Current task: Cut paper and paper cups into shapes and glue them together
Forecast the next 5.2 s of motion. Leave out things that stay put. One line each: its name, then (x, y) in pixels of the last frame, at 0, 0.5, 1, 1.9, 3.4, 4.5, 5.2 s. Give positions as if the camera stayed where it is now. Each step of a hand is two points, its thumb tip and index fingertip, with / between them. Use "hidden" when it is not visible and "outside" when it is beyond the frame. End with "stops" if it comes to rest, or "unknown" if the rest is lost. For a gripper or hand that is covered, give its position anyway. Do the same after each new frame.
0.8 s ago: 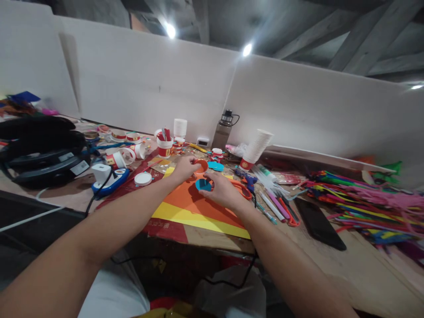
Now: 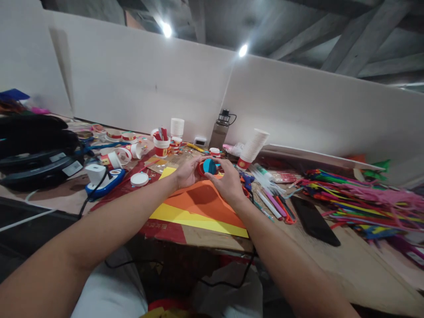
red paper cup ring: (201, 169) (203, 171) hidden hidden (206, 184) (205, 187) (205, 187)
left hand: (204, 157)/(215, 158) (205, 152)/(214, 160) (212, 166)/(215, 159) (203, 153)/(213, 157) (209, 173)/(207, 176) (212, 168)/(216, 166) (213, 169)/(217, 166)
right hand: (207, 174)/(210, 159) (205, 174)/(208, 159) (207, 170)/(212, 155) (211, 171)/(215, 165) (217, 168)/(216, 169) (216, 164)/(216, 164) (215, 168)/(216, 164)

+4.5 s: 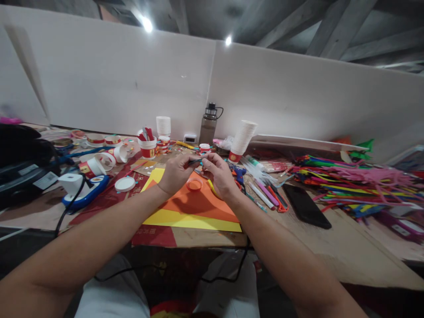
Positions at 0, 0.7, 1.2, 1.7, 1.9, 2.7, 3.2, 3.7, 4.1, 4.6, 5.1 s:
blue paper circle: (196, 160) (196, 162) (196, 160) (192, 161) (192, 162) (187, 159) stops
blue hot glue gun: (238, 174) (238, 174) (238, 174) (238, 174) (238, 174) (243, 162) (246, 154) (231, 156) (228, 158) stops
left hand: (199, 164)/(203, 161) (200, 165)/(203, 161) (199, 163)/(202, 161) (198, 163)/(201, 161) (197, 163)/(199, 160) (194, 160)/(193, 159) (192, 158)/(191, 157) (192, 158)/(191, 157) (193, 159)/(193, 157) stops
right hand: (202, 159)/(203, 159) (201, 164)/(203, 160) (203, 166)/(204, 161) (229, 154)/(229, 156) (238, 167)/(245, 172) unknown

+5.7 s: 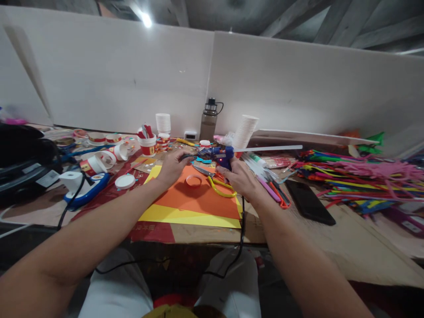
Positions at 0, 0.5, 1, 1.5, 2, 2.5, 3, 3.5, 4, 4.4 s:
blue hot glue gun: (223, 155) (225, 155) (235, 156) (237, 155) (236, 156) (236, 157) (232, 155) (237, 157) (232, 162) (232, 162)
yellow and red handled scissors: (216, 180) (216, 180) (216, 180) (216, 180) (216, 180) (216, 180) (216, 180) (216, 180) (217, 178) (220, 172)
left hand: (193, 157)/(194, 157) (193, 154)/(193, 157) (197, 160)/(193, 160) (188, 148)/(187, 154) (189, 149)/(188, 155) (190, 152)/(186, 156) (195, 156)/(189, 156) (189, 151)/(183, 152) (187, 154)/(184, 151) (188, 150)/(184, 149)
right hand: (217, 167)/(217, 166) (219, 165)/(219, 162) (225, 160)/(227, 163) (230, 160)/(229, 161) (226, 160)/(227, 163) (228, 160)/(229, 163) (229, 162)/(229, 166) (235, 160)/(242, 164) (221, 176)/(227, 173) (223, 177)/(221, 168)

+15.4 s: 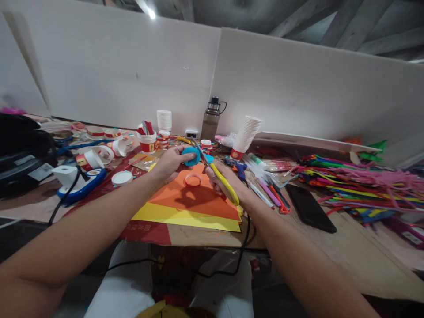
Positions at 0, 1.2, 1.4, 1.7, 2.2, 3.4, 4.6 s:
left hand: (198, 155)/(195, 152) (195, 151)/(190, 149) (195, 151)/(190, 149) (196, 151)/(190, 149) (195, 151)/(190, 149) (194, 149)/(187, 149) (192, 149)/(185, 144)

